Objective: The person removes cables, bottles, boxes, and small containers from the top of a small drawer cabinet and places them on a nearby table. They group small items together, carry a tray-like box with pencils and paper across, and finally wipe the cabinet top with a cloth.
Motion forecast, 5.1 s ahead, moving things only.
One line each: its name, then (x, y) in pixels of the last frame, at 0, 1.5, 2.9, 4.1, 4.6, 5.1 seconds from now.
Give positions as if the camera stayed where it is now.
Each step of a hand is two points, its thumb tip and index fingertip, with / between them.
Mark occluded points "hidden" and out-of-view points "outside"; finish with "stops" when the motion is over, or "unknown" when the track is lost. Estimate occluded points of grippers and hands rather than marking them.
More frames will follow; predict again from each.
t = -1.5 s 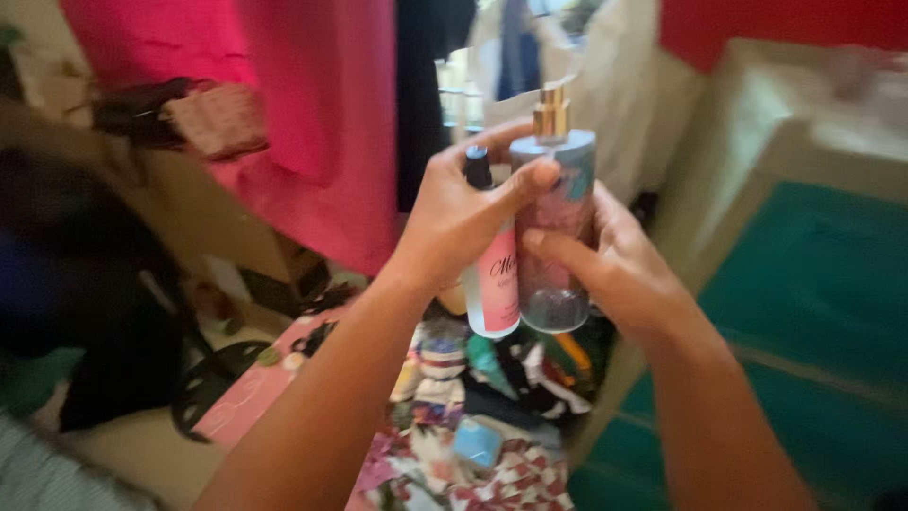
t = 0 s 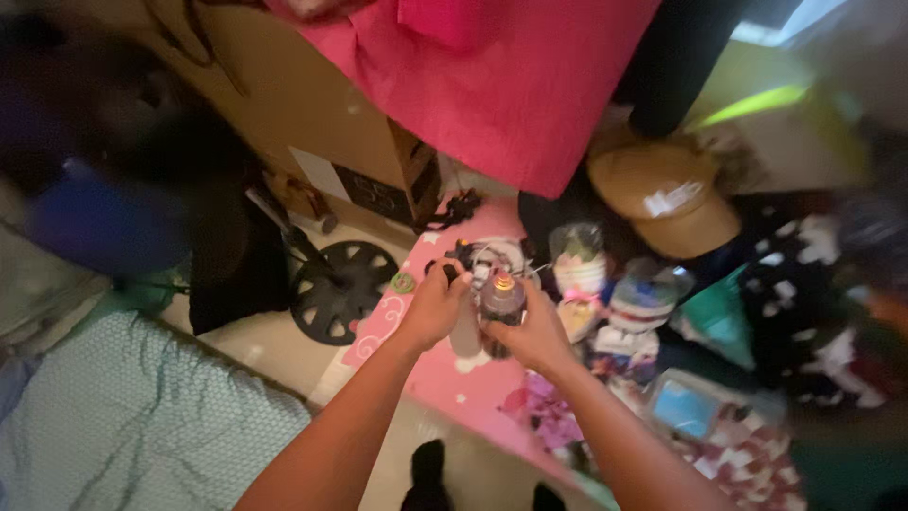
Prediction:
white spray bottle with pink label and black cap: (461, 309) (414, 325) (413, 310) stops
clear mist bottle with gold sprayer: (501, 309) (434, 329) (432, 320) stops
left hand: (467, 276)/(460, 280) (420, 331)/(427, 319) outside unknown
right hand: (487, 326)/(508, 283) (430, 347)/(443, 317) (893, 480)/outside unknown

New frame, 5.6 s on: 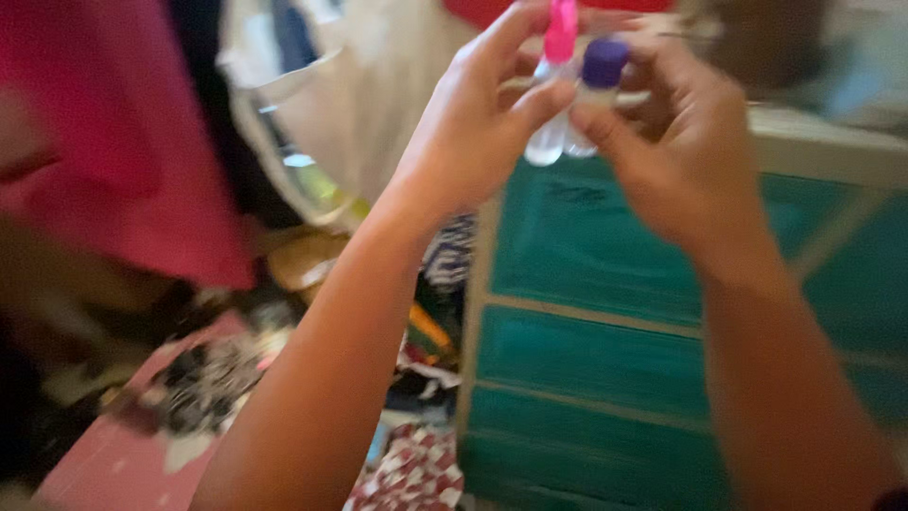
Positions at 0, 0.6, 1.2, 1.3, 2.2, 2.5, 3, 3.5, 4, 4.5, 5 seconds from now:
small clear bottle with pink top: (555, 82) (198, 286) (85, 317) (82, 325) (48, 421) (80, 459) (117, 484) (143, 479) (165, 479) (164, 473) (152, 457)
small clear bottle with purple cap: (596, 97) (237, 287) (109, 319) (95, 324) (67, 423) (111, 457) (168, 487) (177, 482) (177, 479) (180, 472) (169, 461)
left hand: (568, 93)/(565, 23) (212, 290)/(215, 254) (97, 320)/(100, 296) (91, 327)/(99, 306) (52, 430)/(62, 413) (84, 466)/(95, 444) (127, 487)/(134, 471) (152, 479)/(158, 465) (164, 480)/(171, 473) (161, 488)/(166, 457) (115, 483)/(124, 446)
right hand: (580, 120)/(596, 63) (218, 297)/(231, 265) (92, 335)/(107, 295) (78, 337)/(84, 296) (57, 435)/(75, 409) (106, 474)/(120, 446) (166, 490)/(164, 482) (180, 489)/(173, 479) (174, 488)/(177, 469) (176, 481)/(184, 462) (181, 481)/(190, 456)

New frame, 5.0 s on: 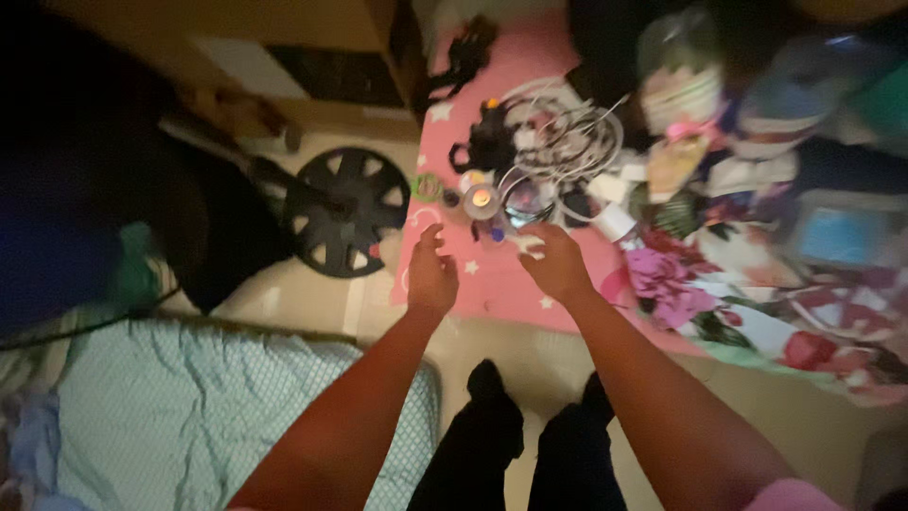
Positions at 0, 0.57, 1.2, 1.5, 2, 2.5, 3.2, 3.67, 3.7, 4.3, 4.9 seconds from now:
left hand: (447, 259)/(439, 222) (666, 304)/(704, 250) outside unknown
right hand: (522, 257)/(519, 231) (675, 277)/(670, 251) outside unknown

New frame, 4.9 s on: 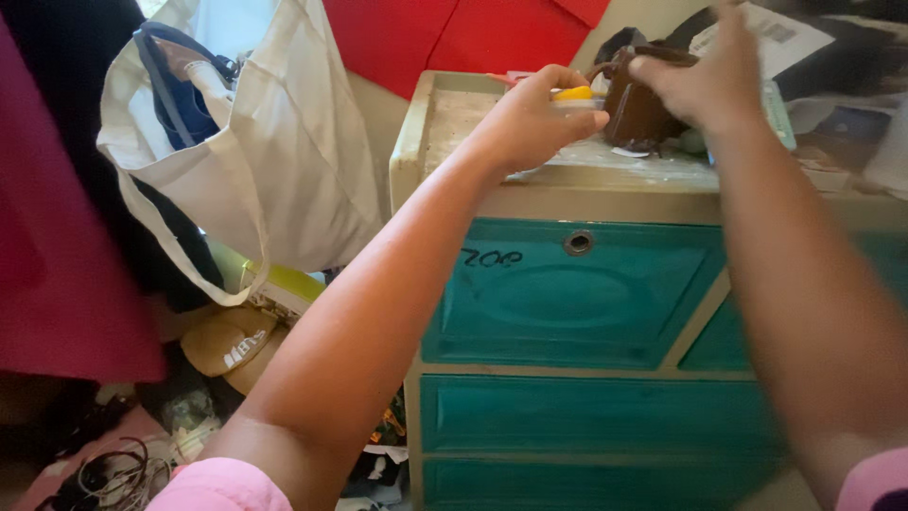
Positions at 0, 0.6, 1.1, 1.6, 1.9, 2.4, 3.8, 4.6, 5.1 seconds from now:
small clear plastic tub: (579, 114) (579, 112) (530, 101) (318, 238) (184, 344) outside outside outside outside
small round yellow item: (573, 95) (576, 93) (525, 80) (301, 200) (168, 318) outside outside outside outside
brown ceramic mug: (647, 99) (645, 83) (637, 85) (414, 200) (217, 359) outside outside outside outside
left hand: (602, 120)/(582, 88) (587, 115)/(564, 79) (547, 109)/(523, 58) (328, 241)/(314, 169) (192, 358)/(178, 289) outside outside outside outside
right hand: (645, 70)/(716, 1) (609, 87)/(671, 25) (599, 70)/(648, 5) (418, 206)/(484, 98) (245, 358)/(324, 232) outside/(206, 457) outside outside outside

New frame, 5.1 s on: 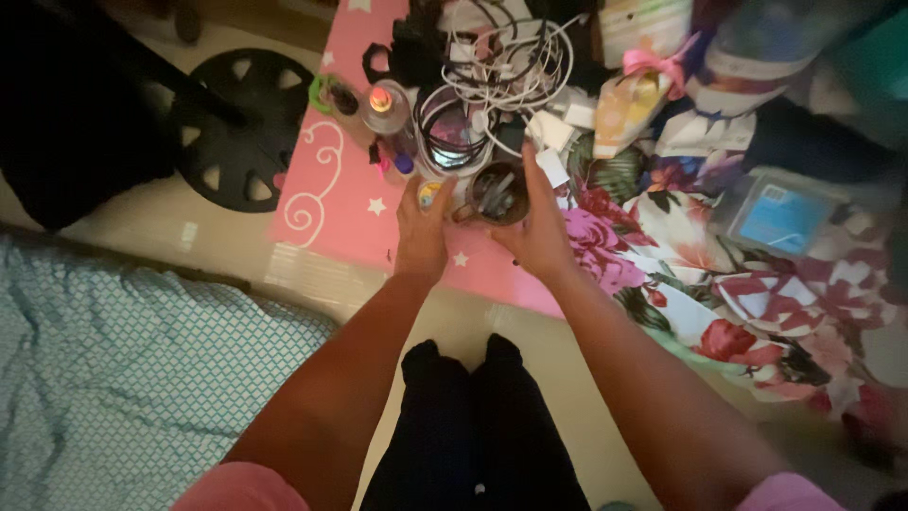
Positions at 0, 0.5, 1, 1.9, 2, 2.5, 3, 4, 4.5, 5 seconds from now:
small clear plastic tub: (430, 199) (443, 218) stops
small round yellow item: (428, 194) (443, 214) stops
brown ceramic mug: (498, 194) (523, 205) stops
left hand: (433, 229)/(450, 179) (488, 229)/(525, 186) outside unknown
right hand: (491, 234)/(530, 147) (528, 259)/(586, 192) outside unknown

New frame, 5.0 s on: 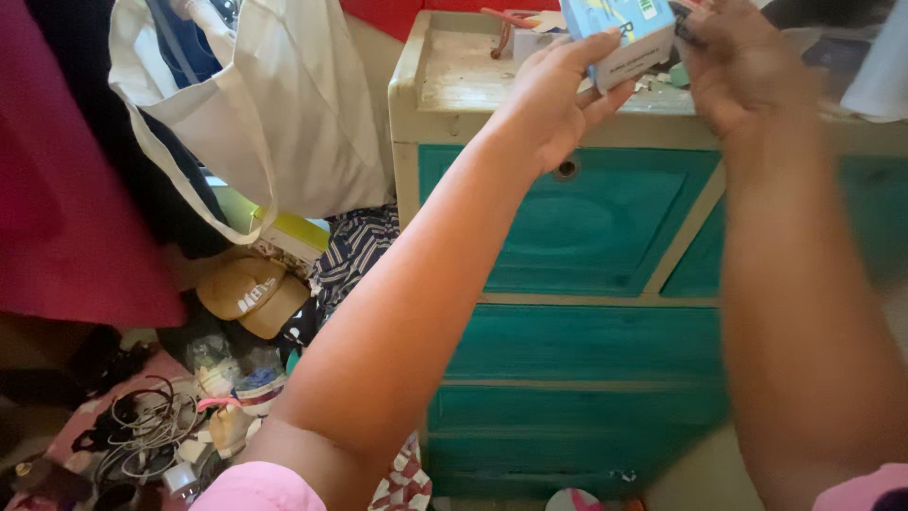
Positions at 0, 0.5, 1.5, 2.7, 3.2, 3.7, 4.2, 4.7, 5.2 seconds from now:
light blue medicine box: (621, 31) (543, 58) outside outside outside outside outside outside hidden
small red, white and dark box: (684, 21) (592, 73) (75, 353) outside outside outside outside outside hidden
left hand: (608, 33)/(619, 29) (506, 69)/(522, 47) outside outside outside outside outside (291, 461)/(326, 489) (378, 463)/(439, 436)
right hand: (699, 18)/outside (593, 42)/(569, 19) (125, 348)/(159, 305) outside outside outside/(289, 503) outside/(320, 504) (318, 433)/(332, 430) (433, 468)/(457, 425)

